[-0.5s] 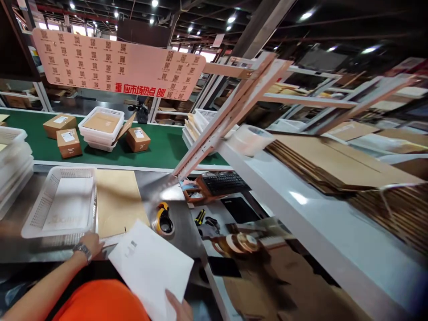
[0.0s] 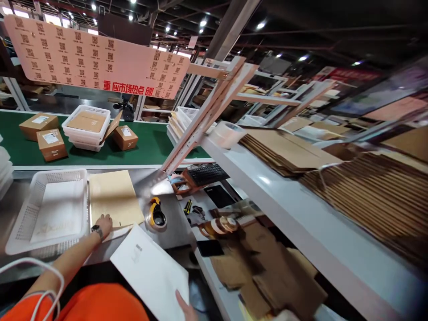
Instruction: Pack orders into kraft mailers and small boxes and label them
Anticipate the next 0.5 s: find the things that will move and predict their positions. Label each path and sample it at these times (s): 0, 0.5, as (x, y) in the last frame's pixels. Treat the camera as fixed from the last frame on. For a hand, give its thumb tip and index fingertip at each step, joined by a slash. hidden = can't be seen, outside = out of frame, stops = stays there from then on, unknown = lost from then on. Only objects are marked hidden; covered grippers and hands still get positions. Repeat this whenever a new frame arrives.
left hand: (111, 234)/(111, 226) (117, 237)/(118, 236)

